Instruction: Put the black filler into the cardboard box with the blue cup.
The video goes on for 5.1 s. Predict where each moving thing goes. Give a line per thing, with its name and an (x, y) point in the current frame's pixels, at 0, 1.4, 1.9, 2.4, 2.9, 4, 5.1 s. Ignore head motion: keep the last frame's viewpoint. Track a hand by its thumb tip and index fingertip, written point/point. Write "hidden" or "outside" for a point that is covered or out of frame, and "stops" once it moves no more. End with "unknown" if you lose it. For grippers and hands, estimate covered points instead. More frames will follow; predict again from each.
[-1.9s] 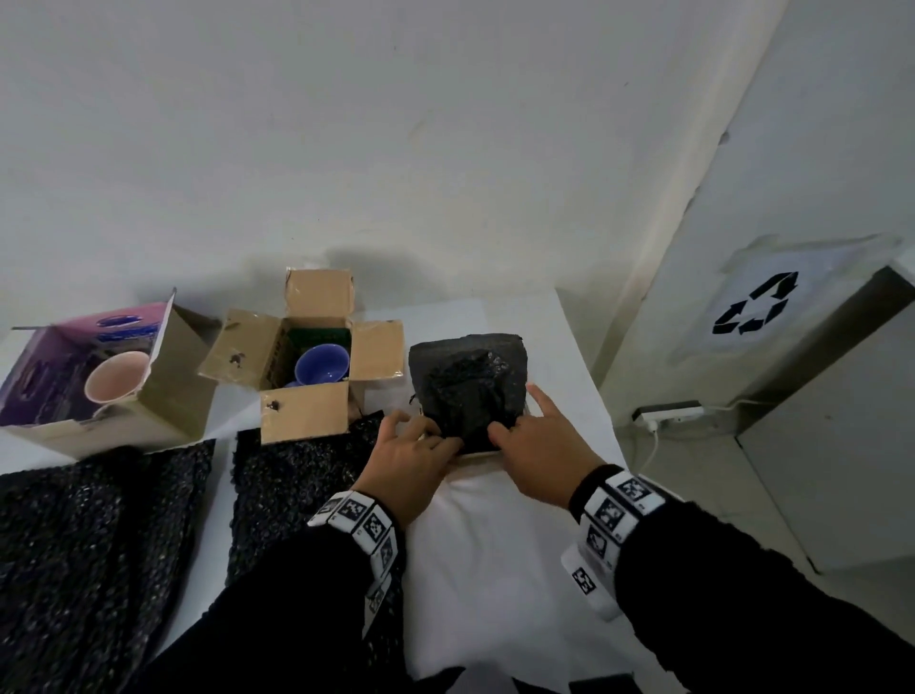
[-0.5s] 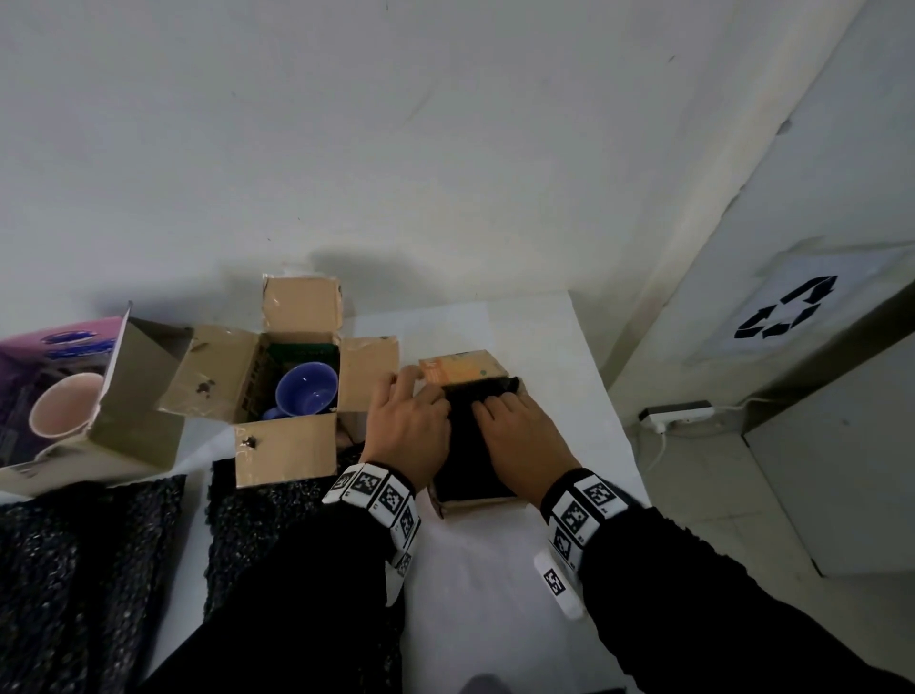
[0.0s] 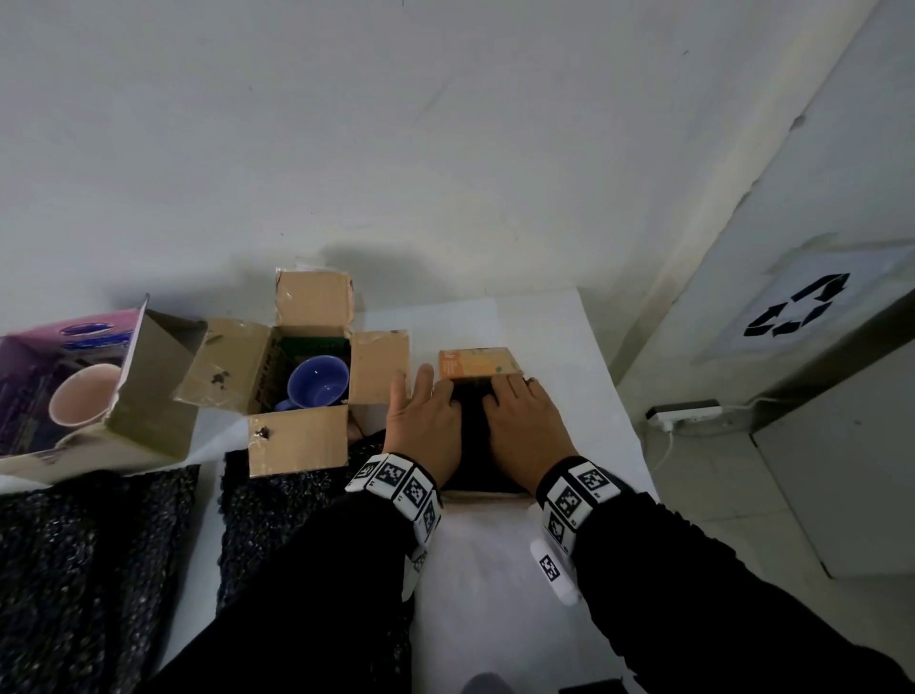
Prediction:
small cardboard box with orange-printed lid: (482, 426) (486, 418) (479, 430) (481, 433) (483, 433) (507, 438) (500, 422)
black filler sheet: (476, 434) (481, 428) (481, 440) (483, 442) (481, 440) (481, 460) (497, 435)
left hand: (453, 419)/(456, 405) (450, 516)/(437, 485) (443, 453)/(469, 430) (475, 424)/(501, 398) (464, 442)/(472, 394) (463, 518)/(436, 468) (463, 501)/(453, 496)
right hand: (495, 419)/(501, 423) (512, 461)/(527, 479) (516, 481)/(512, 468) (496, 458)/(511, 437) (508, 460)/(511, 456) (475, 441)/(468, 421) (531, 515)/(517, 512)

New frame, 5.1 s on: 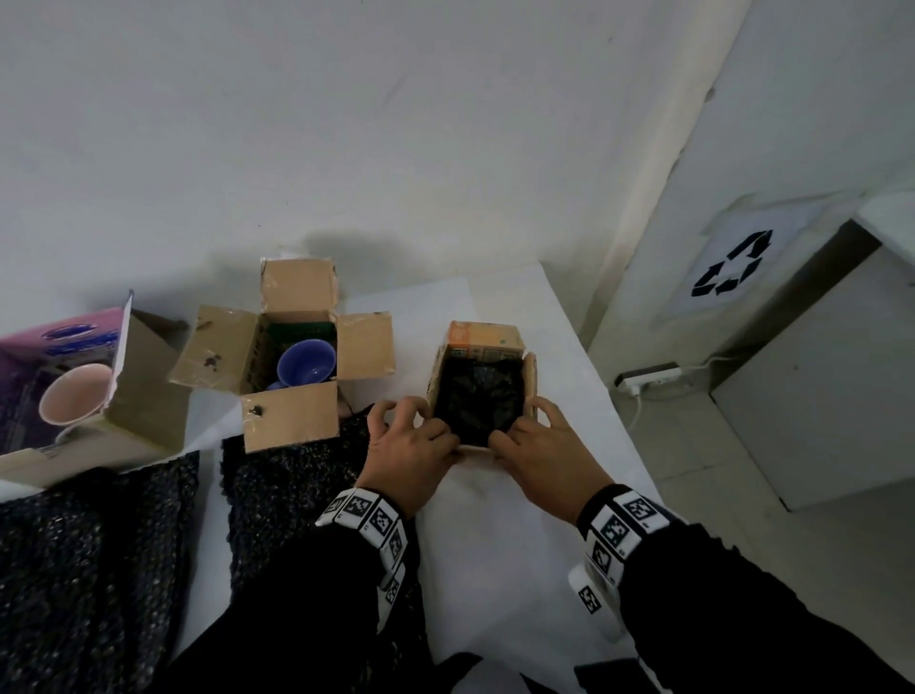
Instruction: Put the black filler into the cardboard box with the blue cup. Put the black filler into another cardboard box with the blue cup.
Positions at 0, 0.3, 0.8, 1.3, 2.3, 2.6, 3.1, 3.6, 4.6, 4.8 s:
small cardboard box with orange-printed lid: (482, 392) (480, 390) (476, 394) (475, 377) (481, 396) (482, 393) (489, 389) (492, 392) (499, 358) (501, 337)
left hand: (456, 451)/(446, 449) (457, 447)/(446, 435) (465, 451)/(450, 440) (477, 446)/(455, 404) (464, 411)/(455, 393) (451, 456)/(453, 404) (458, 442)/(451, 406) (468, 446)/(463, 414) (477, 412)/(467, 376) (466, 384)/(468, 349)
right hand: (518, 457)/(505, 454) (490, 450)/(505, 429) (485, 382)/(499, 375) (498, 305)/(491, 324) (504, 400)/(500, 389) (510, 425)/(501, 432) (508, 436)/(494, 439) (510, 462)/(513, 457) (521, 396)/(534, 379) (537, 367)/(535, 353)

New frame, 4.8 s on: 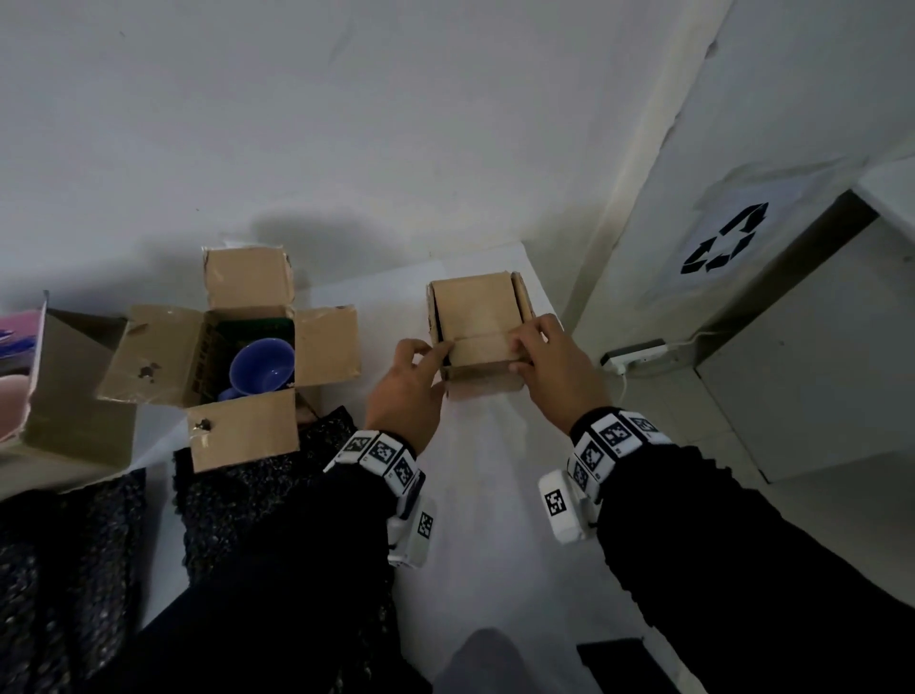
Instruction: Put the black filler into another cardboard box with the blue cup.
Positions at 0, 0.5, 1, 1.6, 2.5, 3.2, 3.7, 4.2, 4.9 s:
black bubble wrap piece: (254, 508) (254, 508) (277, 526) (310, 513) (288, 403) (242, 309) (255, 332) (251, 332) (240, 338)
left hand: (441, 385)/(442, 346) (351, 477)/(350, 458) (219, 611)/(229, 573) (296, 611)/(289, 546) (122, 442)/(107, 420) (220, 353)/(228, 321) (228, 344)/(225, 331) (218, 343)/(220, 352) (216, 382)/(224, 374)
right hand: (518, 365)/(516, 350) (408, 427)/(409, 415) (264, 632)/(273, 544) (367, 485)/(367, 484) (318, 385)/(314, 382) (285, 308)/(266, 305) (284, 353)/(283, 337) (280, 342)/(289, 346) (249, 382)/(243, 373)

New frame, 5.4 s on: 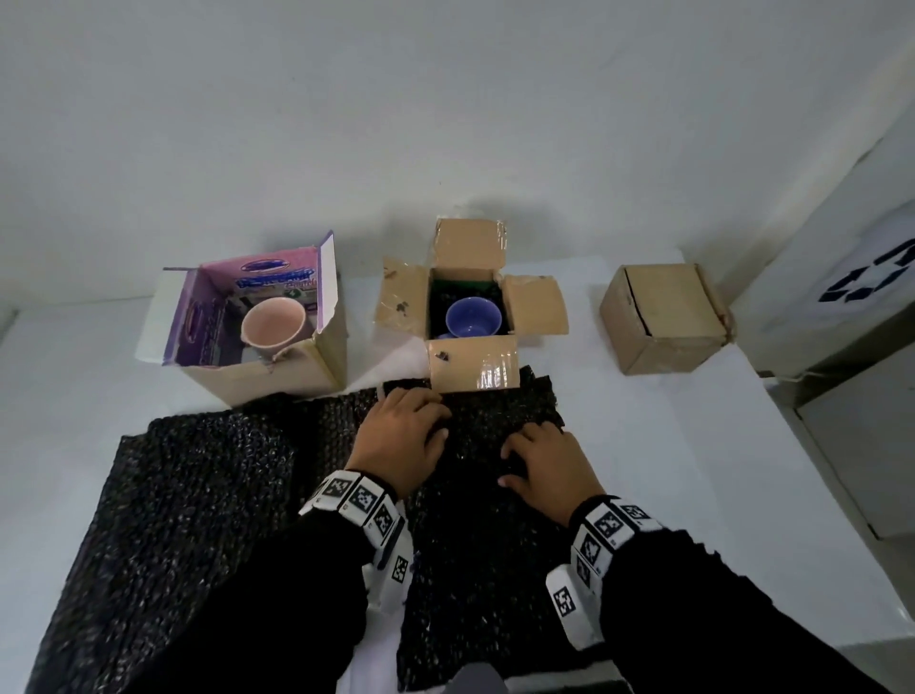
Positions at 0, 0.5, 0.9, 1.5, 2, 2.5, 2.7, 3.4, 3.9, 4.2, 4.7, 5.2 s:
black bubble wrap piece: (479, 436) (486, 419) (504, 388) (470, 364) (480, 326) (449, 277) (442, 294) (444, 307) (448, 295) (444, 293) (443, 295) (445, 306)
left hand: (448, 432)/(447, 418) (484, 450)/(432, 388) (471, 396)/(472, 385) (424, 342)/(434, 337) (435, 301)/(444, 284) (442, 344)/(444, 335) (439, 346)/(433, 344) (423, 332)/(430, 319) (428, 337)/(424, 318) (420, 329)/(420, 326) (420, 336)/(418, 340) (430, 347)/(423, 342)
right hand: (498, 477)/(501, 450) (519, 394)/(547, 408) (549, 388)/(560, 306) (518, 352)/(507, 340) (496, 293)/(489, 303) (462, 281)/(445, 276) (457, 296)/(440, 288) (456, 307)/(446, 296) (443, 330)/(440, 321) (442, 322)/(432, 312) (448, 326)/(425, 328) (457, 318)/(444, 278)

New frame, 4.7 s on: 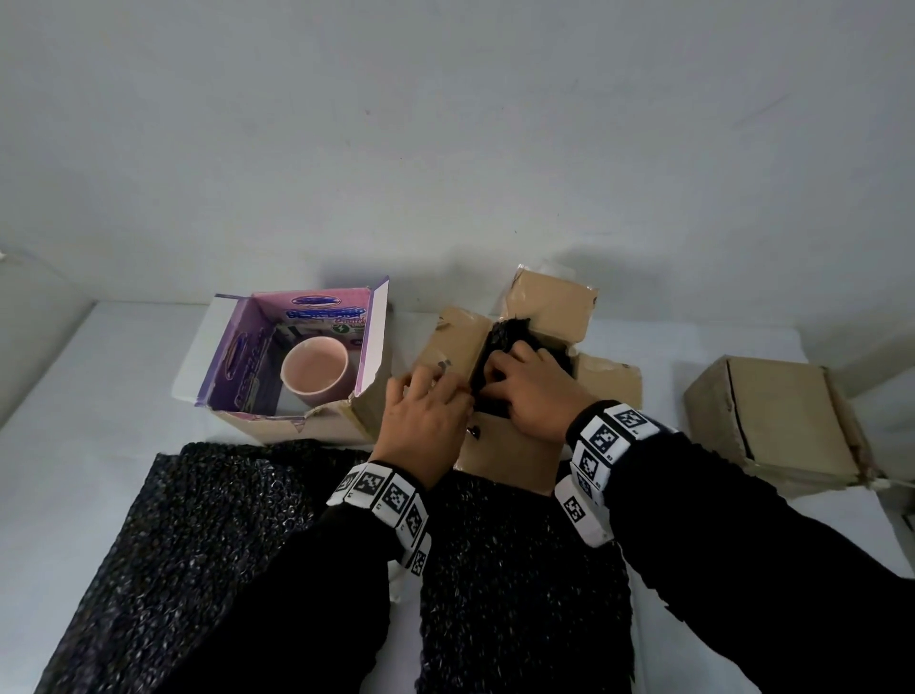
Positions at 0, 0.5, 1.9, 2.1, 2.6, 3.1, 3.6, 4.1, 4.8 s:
black bubble wrap piece: (499, 359) (500, 370) (500, 370) (500, 369) (499, 368) (492, 374) (485, 372) stops
black bubble wrap piece: (508, 535) (508, 535) (508, 535) (508, 535) (508, 535) (508, 535) (508, 535) (508, 535) (524, 544)
left hand: (466, 411)/(462, 413) (475, 426)/(468, 413) (478, 430)/(469, 414) (484, 435)/(469, 404) (472, 425)/(473, 397) (475, 444)/(477, 426) (485, 457)/(479, 425) (501, 463)/(506, 435) (514, 581)/(468, 512)
right hand: (500, 398)/(473, 393) (511, 386)/(503, 338) (514, 397)/(500, 388) (493, 409)/(498, 388) (497, 409)/(490, 399) (504, 378)/(496, 354) (509, 378)/(487, 357) (582, 446)/(602, 460) (583, 554)/(581, 554)

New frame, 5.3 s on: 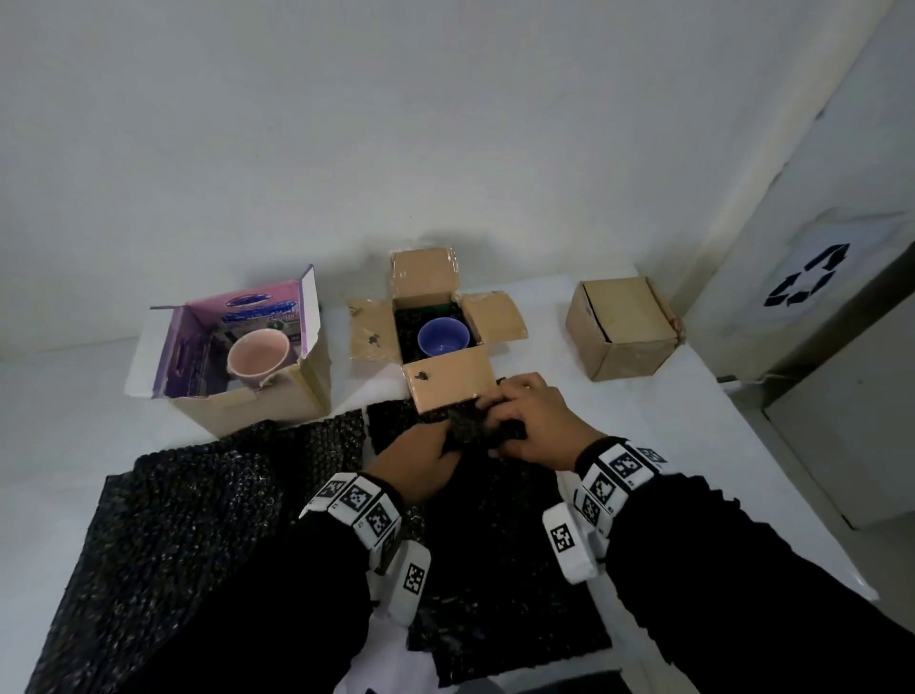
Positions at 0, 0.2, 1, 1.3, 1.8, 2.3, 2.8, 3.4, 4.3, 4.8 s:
four-flap cardboard box with blue cup: (435, 333) (435, 333) (435, 333) (435, 333) (435, 333) (432, 324) (452, 326) (462, 329) (463, 325) (454, 325)
black bubble wrap piece: (473, 429) (463, 410) (468, 338) (460, 303) (463, 320) (459, 338) (461, 349) (472, 351) stops
left hand: (470, 447)/(471, 436) (457, 453)/(445, 428) (431, 347)/(412, 348) (411, 308)/(410, 298) (449, 367)/(458, 346) (432, 369)/(444, 346) (436, 349)/(450, 336) (453, 345)/(456, 336) (460, 358)/(465, 343) (477, 372)/(469, 351)
right hand: (495, 450)/(479, 425) (490, 399)/(490, 389) (498, 339)/(503, 327) (509, 309)/(509, 297) (464, 301)/(447, 308) (453, 314)/(459, 323) (478, 335)/(474, 325) (480, 360)/(489, 345) (488, 355)/(479, 337) (491, 326)/(471, 333)

